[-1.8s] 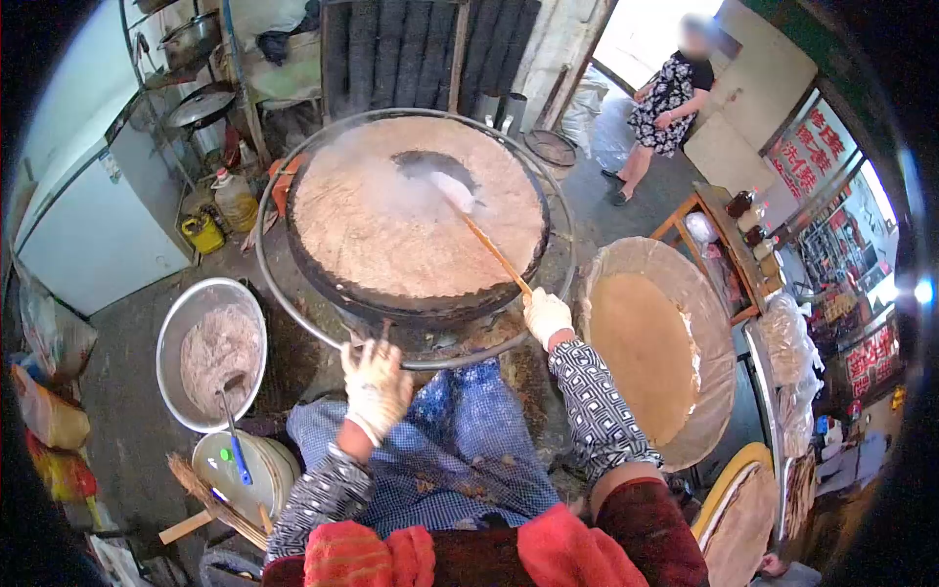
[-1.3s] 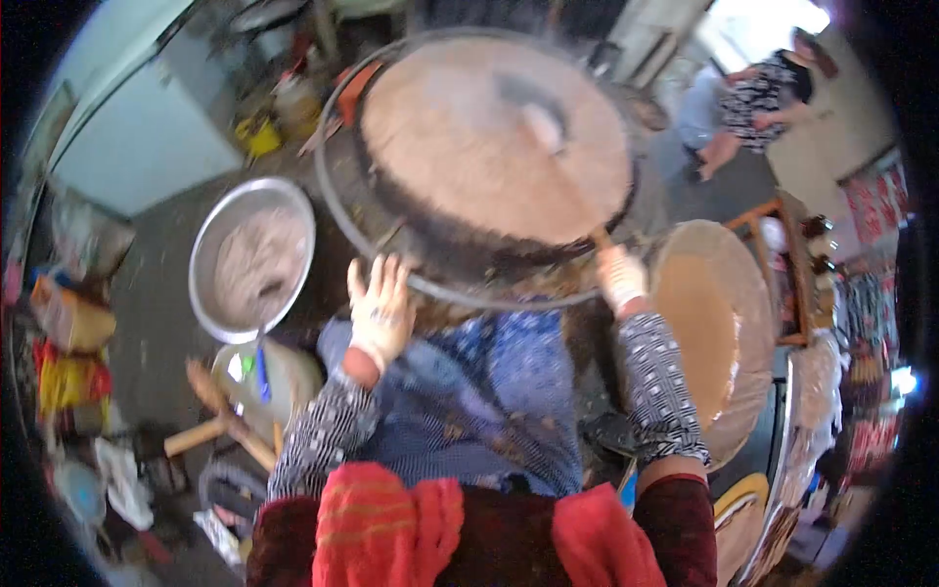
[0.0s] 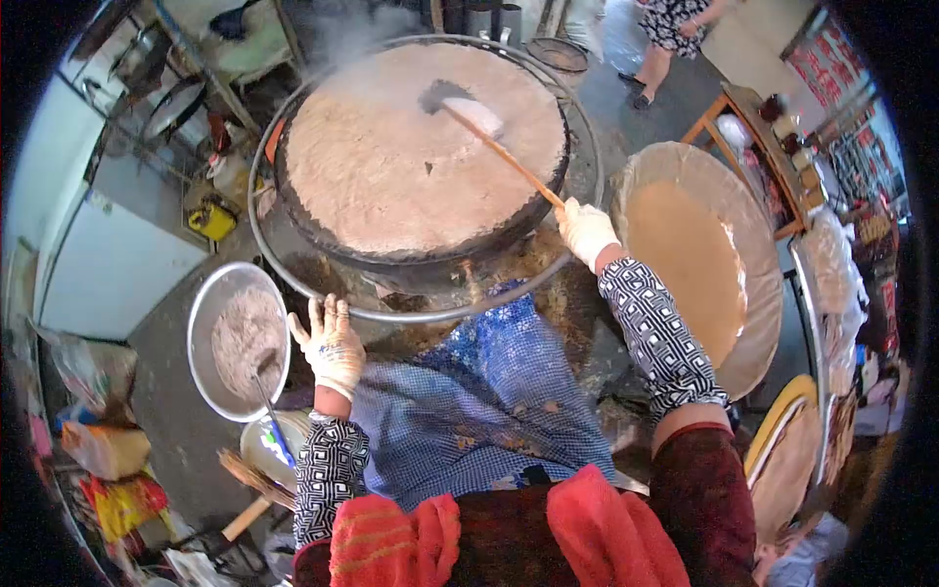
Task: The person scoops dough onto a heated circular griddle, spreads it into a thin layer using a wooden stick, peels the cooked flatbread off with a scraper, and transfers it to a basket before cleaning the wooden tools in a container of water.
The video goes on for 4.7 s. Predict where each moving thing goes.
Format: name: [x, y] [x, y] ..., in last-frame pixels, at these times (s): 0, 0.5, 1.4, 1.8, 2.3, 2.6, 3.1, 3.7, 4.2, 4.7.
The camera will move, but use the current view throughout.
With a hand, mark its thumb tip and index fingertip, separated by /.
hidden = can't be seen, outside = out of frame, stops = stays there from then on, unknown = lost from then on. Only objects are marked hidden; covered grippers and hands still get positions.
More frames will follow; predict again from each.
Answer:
thin wooden spreading stick: [503, 153] [513, 173] [504, 165] [450, 183] [495, 215] [483, 205] [452, 207] [427, 227] [438, 246] [472, 279]
metal ladle with blue handle: [270, 408] [270, 408] [270, 408] [270, 408] [270, 408] [270, 408] [270, 408] [258, 395] [229, 414] [367, 186]
lump of pale dough: [472, 114] [475, 127] [463, 134] [463, 128] [455, 111] [423, 103] [398, 102] [367, 120] [363, 147] [363, 147]
left hand: [348, 329]/[340, 304] [449, 322]/[434, 292] [333, 304]/[329, 302] [305, 299]/[305, 293] [385, 327]/[378, 318] [494, 347]/[477, 305] [352, 323]/[341, 304] [298, 409]/[260, 389] [270, 450]/[240, 433] [389, 239]/[363, 206]
right hand: [560, 215]/[571, 217] [566, 228]/[576, 234] [583, 216]/[595, 215] [511, 261]/[509, 240] [507, 262]/[508, 244] [501, 234]/[496, 221] [464, 239]/[462, 225] [438, 259]/[437, 245] [456, 292]/[451, 271] [482, 343]/[476, 318]

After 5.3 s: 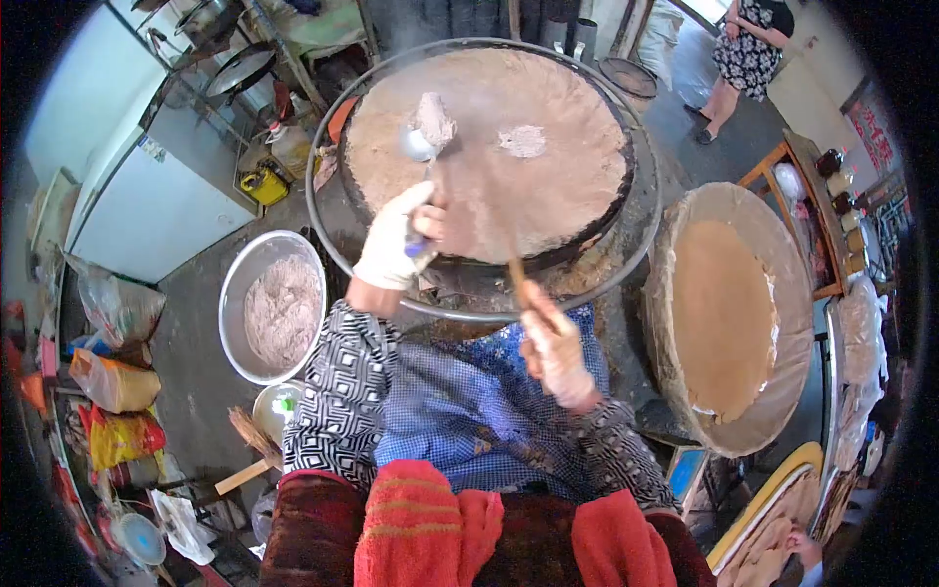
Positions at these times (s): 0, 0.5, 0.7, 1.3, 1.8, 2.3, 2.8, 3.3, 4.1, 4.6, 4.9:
thin wooden spreading stick: [509, 252] [501, 234] [507, 203] [438, 211] [604, 177] [403, 264] [576, 170] [581, 163] [596, 174] [618, 164] [507, 261]
metal ladle with blue handle: [423, 188] [284, 325] [282, 357] [285, 365] stops
lump of pale dough: [433, 120] [277, 254] [287, 311] hidden hidden hidden hidden hidden hidden hidden hidden
left hand: [423, 188]/[427, 197] [272, 355]/[280, 358] [289, 370]/[293, 368] [387, 298]/[375, 281] [424, 317]/[410, 299] [468, 325]/[447, 310] [465, 328]/[454, 315] [409, 285]/[413, 264] [342, 277]/[343, 269] [342, 271]/[342, 263] [473, 338]/[465, 334]
right hand: [532, 309]/[532, 282] [561, 294]/[545, 276] [573, 268]/[569, 241] [470, 286]/[466, 265] [599, 250]/[602, 231] [459, 338]/[454, 313] [602, 231]/[599, 218] [622, 241]/[618, 212] [623, 206]/[610, 181] [643, 224]/[644, 202] [551, 322]/[546, 297]

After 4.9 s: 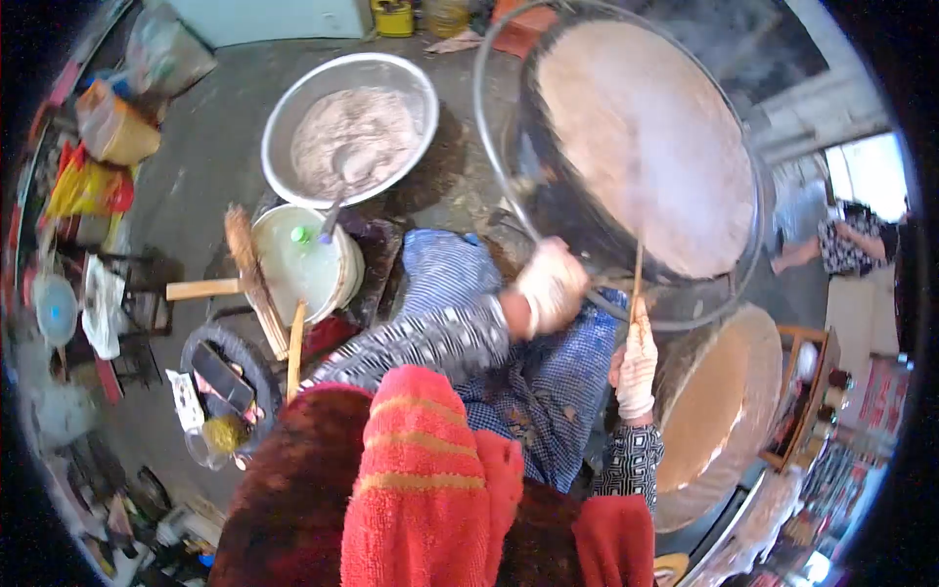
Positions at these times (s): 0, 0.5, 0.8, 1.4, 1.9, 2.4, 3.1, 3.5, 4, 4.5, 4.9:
thin wooden spreading stick: [638, 249] [653, 245] [672, 281] [595, 185] [663, 246] [669, 248] [288, 345] hidden hidden hidden hidden
broad flat wooden stick: [295, 349] [295, 349] [295, 349] [295, 349] [295, 349] [295, 349] [295, 349] [338, 371] [583, 330] [634, 274] [617, 220]
metal basin of dough: [351, 131] [349, 126] [344, 123] [332, 119] stops
left hand: [565, 290]/[562, 282] [366, 177]/[374, 172] [342, 171]/[354, 163] [406, 169]/[413, 174] [516, 225]/[514, 206] [505, 431]/[514, 416] [352, 477]/[364, 461] [284, 426]/[298, 397] [599, 422]/[633, 397] [650, 265]/[667, 224] [498, 126]/[511, 94]
right hand: [639, 325]/[644, 302] [613, 373]/[618, 345] [624, 380]/[638, 361] [575, 260]/[586, 238] [648, 315]/[651, 300] [637, 284]/[656, 270] [337, 320]/[323, 341] [361, 448]/[377, 444] [582, 486]/[618, 450] [633, 389]/[630, 363] [607, 340]/[618, 309]

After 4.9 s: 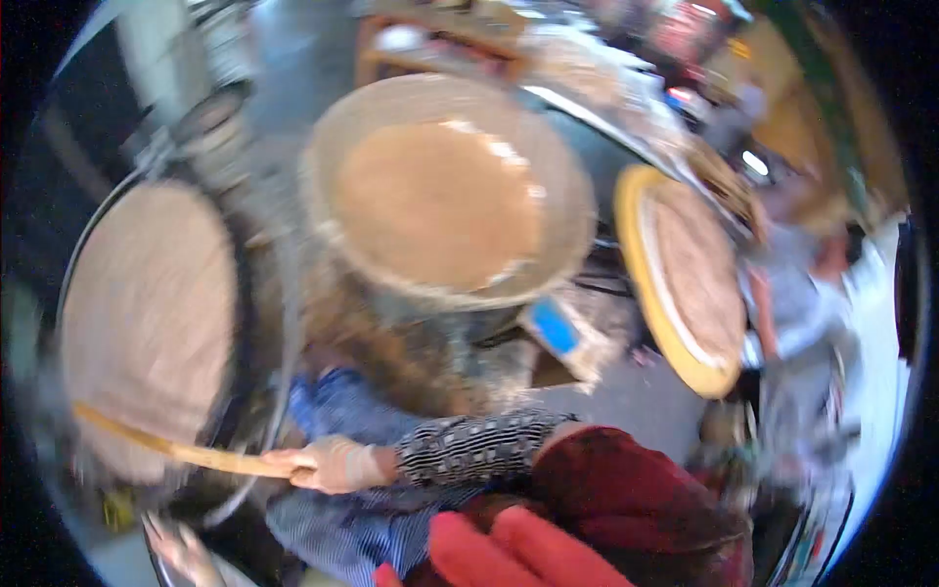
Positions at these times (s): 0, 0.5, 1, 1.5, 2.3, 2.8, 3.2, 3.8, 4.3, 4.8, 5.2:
broad flat wooden stick: [198, 455] [247, 427] [277, 339] [197, 475] [222, 478] [190, 452] [285, 349] [221, 363] [234, 377] [194, 420] [206, 447]
left hand: [174, 528]/[148, 512] [265, 452]/[241, 447] [262, 326]/[234, 281] [181, 475]/[143, 458] [202, 484]/[161, 464] [236, 507]/[221, 507] [305, 419]/[252, 392] [193, 352]/[167, 325] [219, 396]/[175, 351] [158, 414]/[130, 388] [212, 519]/[187, 507]
right hand: [298, 483]/[270, 459] [316, 448]/[314, 450] [351, 410]/[339, 392] [264, 485]/[240, 467] [303, 500]/[281, 483] [271, 484]/[249, 463] [425, 452]/[402, 421] [291, 407]/[277, 393] [349, 474]/[324, 438] [247, 458]/[234, 441] [293, 489]/[268, 469]

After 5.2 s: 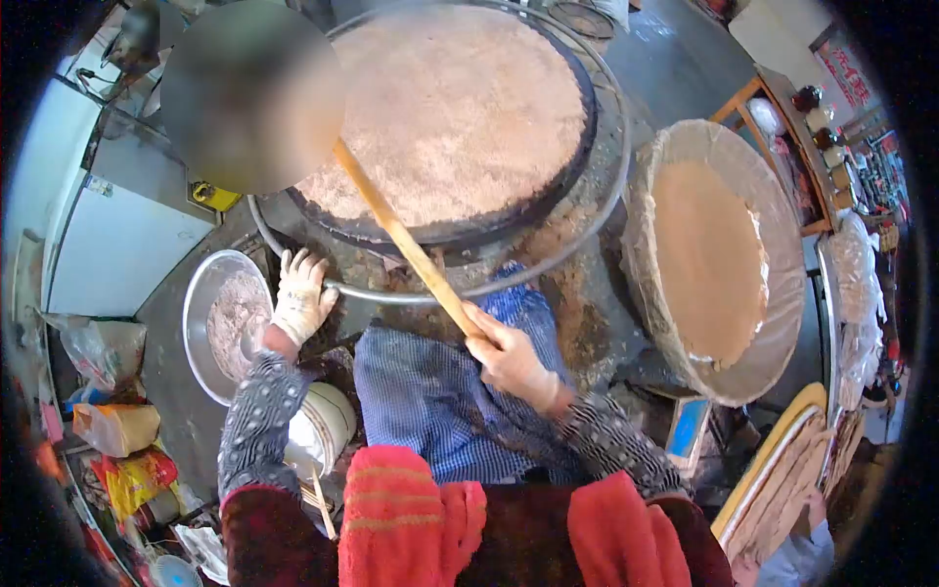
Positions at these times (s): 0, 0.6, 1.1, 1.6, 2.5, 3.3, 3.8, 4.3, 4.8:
broad flat wooden stick: [403, 239] [587, 261] [443, 200] [500, 222] [353, 232] [564, 270] [495, 217] [415, 199] [373, 268]
left hand: [329, 286]/[320, 257] [584, 286]/[597, 216] [415, 165]/[413, 128] [501, 233]/[481, 157] [368, 302]/[356, 288] [546, 262]/[559, 207] [474, 186]/[476, 141] [336, 258]/[324, 222] [423, 313]/[405, 293]
right hand: [462, 345]/[457, 310] [596, 419]/[604, 386] [502, 284]/[478, 264] [535, 374]/[544, 334] [440, 306]/[429, 276] [584, 400]/[578, 370] [531, 318]/[523, 290] [480, 301]/[476, 267] [446, 349]/[439, 316]

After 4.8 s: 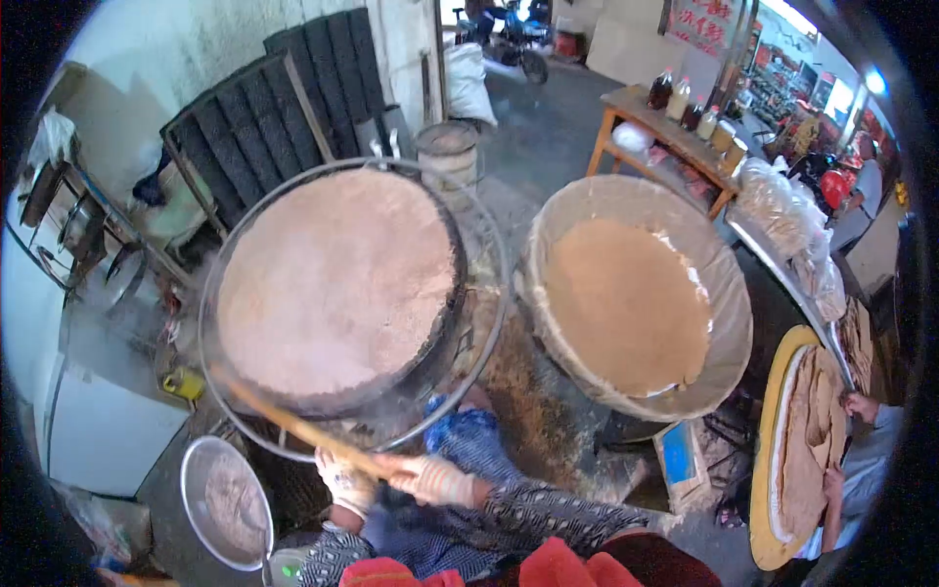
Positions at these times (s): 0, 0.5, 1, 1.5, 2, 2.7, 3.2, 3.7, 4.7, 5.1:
broad flat wooden stick: [315, 436] [468, 366] [334, 366] [426, 368] [321, 441] [400, 399] outside hidden hidden hidden
blue scraper: [676, 453] [676, 453] [676, 453] [676, 453] [676, 453] [676, 453] [676, 453] [676, 453] [616, 409] [376, 390]
left hand: [372, 460]/[353, 448] [463, 366]/[456, 314] [305, 343]/[295, 314] [427, 371]/[408, 317] [303, 436]/[272, 401] [409, 447]/[391, 447] [476, 575]/[480, 558] [364, 511]/[347, 501] [388, 492]/[371, 481] [279, 486]/[256, 472]
right hand: [392, 484]/[381, 460] [513, 470]/[512, 445] [381, 410]/[372, 391] [485, 475]/[479, 449] [410, 484]/[397, 465] [448, 429]/[433, 414] outside [572, 500]/[579, 474] [610, 429]/[611, 414] [388, 381]/[378, 373]

